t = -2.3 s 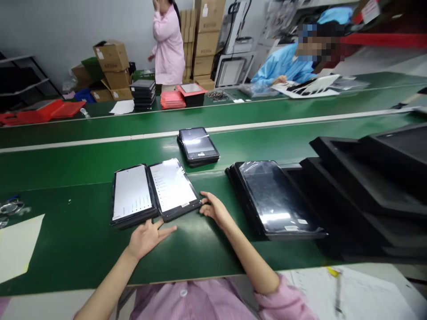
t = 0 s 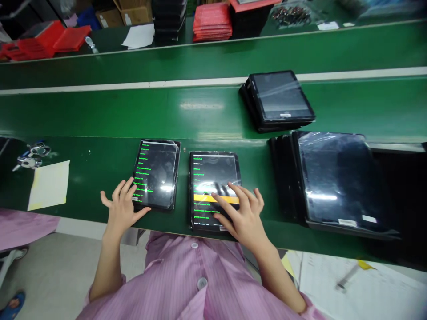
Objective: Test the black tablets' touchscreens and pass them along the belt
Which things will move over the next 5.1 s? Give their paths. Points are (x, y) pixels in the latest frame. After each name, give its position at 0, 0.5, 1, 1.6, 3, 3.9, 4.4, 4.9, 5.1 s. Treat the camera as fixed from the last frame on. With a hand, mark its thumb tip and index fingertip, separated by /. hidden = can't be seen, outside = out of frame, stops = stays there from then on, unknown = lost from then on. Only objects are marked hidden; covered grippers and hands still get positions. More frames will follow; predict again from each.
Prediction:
black tablet in plastic film: (156, 175) (156, 175) (156, 175) (156, 175) (156, 175) (156, 175) (156, 175) (163, 188) (160, 186)
left hand: (149, 203)/(138, 183) (149, 203)/(137, 180) (148, 203)/(135, 174) (145, 170)/(140, 149) (176, 157)/(173, 154) (189, 144)/(185, 153) (189, 147)/(191, 150) (185, 150)/(187, 148) (175, 151)/(176, 144)
right hand: (214, 210)/(211, 195) (220, 207)/(218, 190) (211, 206)/(211, 189) (239, 189)/(247, 166) (237, 160)/(222, 164) (250, 151)/(230, 153) (242, 148)/(236, 160) (272, 143)/(237, 149) (251, 147)/(232, 151)

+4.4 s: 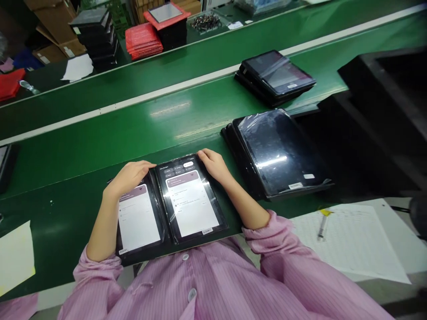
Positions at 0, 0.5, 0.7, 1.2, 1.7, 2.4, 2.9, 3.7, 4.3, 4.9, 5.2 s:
left hand: (149, 165)/(156, 165) (148, 168)/(152, 163) (140, 171)/(142, 162) (140, 190)/(142, 168) (134, 165)/(140, 163) (144, 203)/(144, 163) (147, 190)/(150, 169) (151, 191)/(153, 179) (150, 191)/(154, 178) (116, 193)/(120, 179) (115, 192)/(114, 182)
right hand: (197, 150)/(198, 160) (214, 140)/(192, 152) (201, 149)/(190, 154) (188, 178)/(182, 151) (198, 154)/(195, 147) (213, 182)/(199, 184) (208, 175)/(201, 174) (202, 176)/(201, 167) stops

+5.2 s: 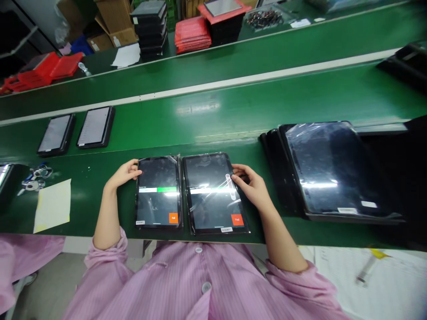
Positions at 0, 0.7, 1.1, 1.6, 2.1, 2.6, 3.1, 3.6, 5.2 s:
black tablet in plastic film: (213, 193) (213, 193) (213, 193) (213, 193) (213, 193) (213, 193) (213, 193) (213, 193) (198, 204)
left hand: (143, 172)/(142, 163) (141, 171)/(140, 164) (141, 171)/(141, 164) (140, 170)/(140, 163) (136, 178)/(137, 172) (135, 215)/(129, 192) (153, 192)/(156, 176) (184, 173)/(181, 165) (135, 190)/(149, 184)
right hand: (231, 176)/(230, 167) (231, 176)/(231, 167) (231, 176)/(231, 167) (231, 175)/(230, 167) (231, 175)/(230, 167) (227, 189)/(221, 181) (218, 210)/(210, 208) (231, 163)/(228, 158) (220, 175)/(213, 172)

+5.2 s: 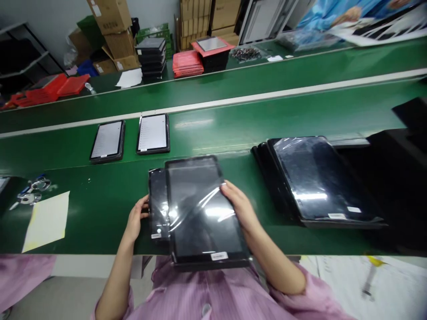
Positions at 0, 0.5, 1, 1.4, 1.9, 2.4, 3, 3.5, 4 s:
black tablet in plastic film: (202, 210) (191, 199) (225, 137) (230, 106) stops
black tablet in plastic film: (107, 140) (107, 140) (107, 140) (120, 137) (128, 129) (129, 126) (154, 159) (165, 184) (165, 184)
black tablet in plastic film: (153, 133) (153, 133) (153, 133) (153, 133) (176, 122) (184, 133) (217, 185) (216, 193) (216, 193)
left hand: (136, 201)/(149, 196) (158, 201)/(165, 190) (182, 148)/(183, 140) (121, 152)/(128, 147) (124, 150)/(129, 144) (131, 150)/(131, 146) (150, 194)/(147, 200) (150, 228)/(152, 224) (157, 225)/(148, 204)
right hand: (219, 185)/(212, 182) (225, 234)/(221, 230) (244, 174)/(244, 173) (198, 159)/(203, 155) (187, 140)/(186, 143) (192, 153)/(196, 158) (239, 229)/(235, 225) (225, 224)/(218, 218) (228, 215)/(222, 205)

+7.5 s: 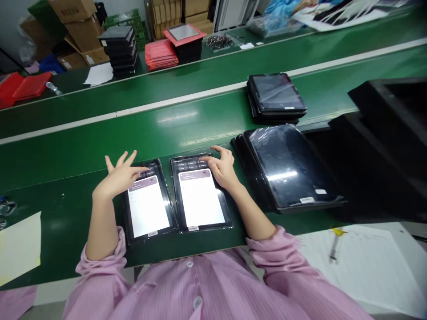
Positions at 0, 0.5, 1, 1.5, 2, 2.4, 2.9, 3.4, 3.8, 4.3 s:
left hand: (137, 171)/(147, 170) (153, 159)/(159, 156) unknown
right hand: (207, 160)/(200, 161) (209, 159)/(203, 155) (212, 155)/(210, 148) (215, 152)/(207, 155) (230, 146)/(207, 146) (213, 156)/(202, 156) (200, 174)/(206, 147) (218, 157)/(216, 145) (222, 184)/(208, 187) (223, 175)/(214, 177)

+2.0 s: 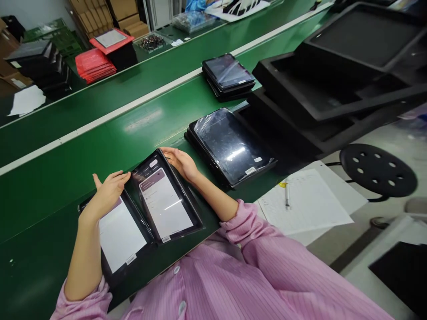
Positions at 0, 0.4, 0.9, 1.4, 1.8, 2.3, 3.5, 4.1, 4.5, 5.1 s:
left hand: (124, 181)/(134, 175) (114, 186)/(119, 174) (115, 202)/(112, 172) (101, 184)/(105, 171) (125, 214)/(118, 178) (126, 204)/(125, 180) (127, 205)/(128, 190) (127, 205)/(121, 176) (127, 209)/(123, 181) (126, 213)/(122, 184)
right hand: (175, 146)/(159, 150) (166, 158)/(160, 160) (163, 179)/(161, 151) (171, 157)/(168, 146) (180, 183)/(172, 189) (181, 173)/(176, 177) (178, 173)/(175, 166) (179, 173)/(174, 162) (178, 173)/(172, 163) (173, 173)/(168, 163)

